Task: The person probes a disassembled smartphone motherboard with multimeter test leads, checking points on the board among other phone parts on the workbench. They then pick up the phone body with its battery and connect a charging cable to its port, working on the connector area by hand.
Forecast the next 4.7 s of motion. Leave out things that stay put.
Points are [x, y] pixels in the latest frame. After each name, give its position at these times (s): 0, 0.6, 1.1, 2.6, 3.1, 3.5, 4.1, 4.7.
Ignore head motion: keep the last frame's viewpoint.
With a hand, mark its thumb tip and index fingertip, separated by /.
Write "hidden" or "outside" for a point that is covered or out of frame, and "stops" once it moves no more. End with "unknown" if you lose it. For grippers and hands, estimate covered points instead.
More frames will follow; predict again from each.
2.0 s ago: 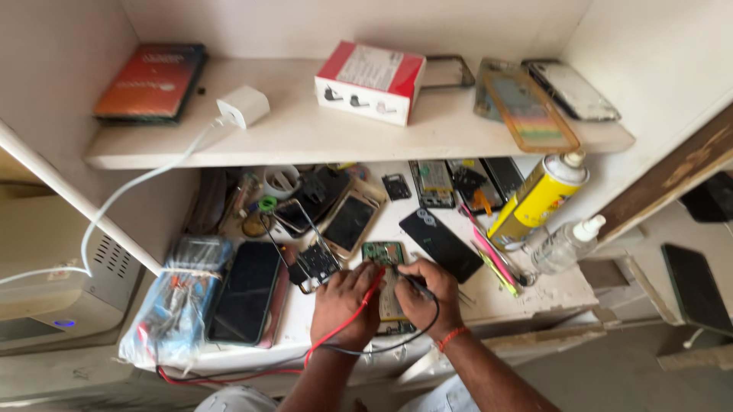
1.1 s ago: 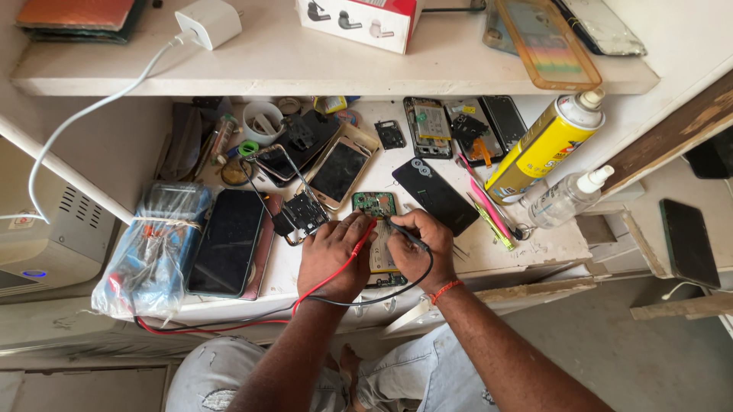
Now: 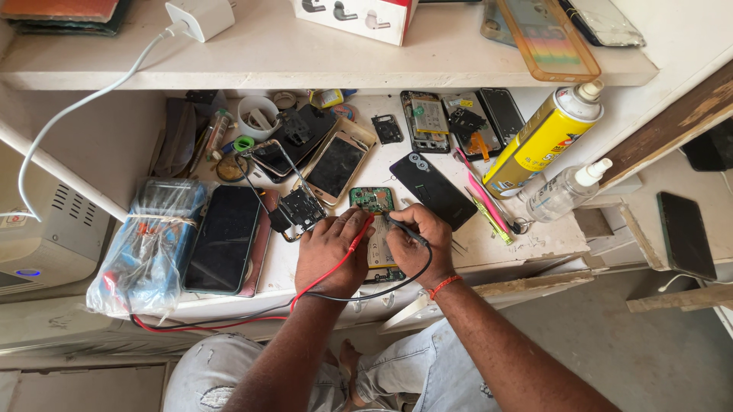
red multimeter probe: [361, 233] [359, 239] [358, 231] [357, 238] [362, 242] [353, 253] [340, 253] [353, 260]
black multimeter probe: [408, 231] [404, 237] [403, 231] [405, 236] [409, 240] [401, 251] [389, 249] [409, 256]
left hand: [369, 236]/[365, 213] [367, 242]/[363, 219] [365, 233]/[361, 210] [366, 240]/[362, 218] [369, 244]/[365, 222] [360, 256]/[357, 231] [347, 256]/[344, 233] [368, 259]/[364, 243]
right hand: [394, 227]/[393, 218] [393, 234]/[392, 224] [391, 226]/[389, 217] [391, 234]/[390, 225] [394, 238]/[393, 228] [387, 248]/[385, 239] [374, 246]/[372, 238] [393, 251]/[392, 243]

